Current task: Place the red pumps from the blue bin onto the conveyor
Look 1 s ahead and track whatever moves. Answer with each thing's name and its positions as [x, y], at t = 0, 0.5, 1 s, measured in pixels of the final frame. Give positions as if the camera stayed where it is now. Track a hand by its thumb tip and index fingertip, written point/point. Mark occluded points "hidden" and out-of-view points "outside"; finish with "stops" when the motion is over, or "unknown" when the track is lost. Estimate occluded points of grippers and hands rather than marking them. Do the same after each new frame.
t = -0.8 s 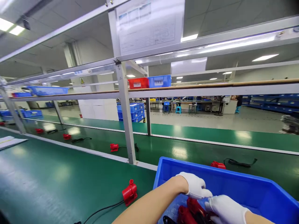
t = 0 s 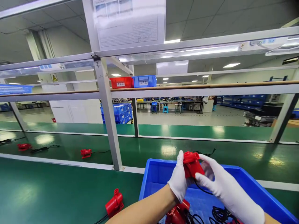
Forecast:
red pump with black cord: [192, 165] [194, 172] [193, 158]
left hand: [180, 151]/[198, 161] [183, 150]/[197, 166] [187, 154]/[193, 156]
right hand: [195, 170]/[196, 157] [199, 191]/[201, 164] [205, 177]/[205, 175]

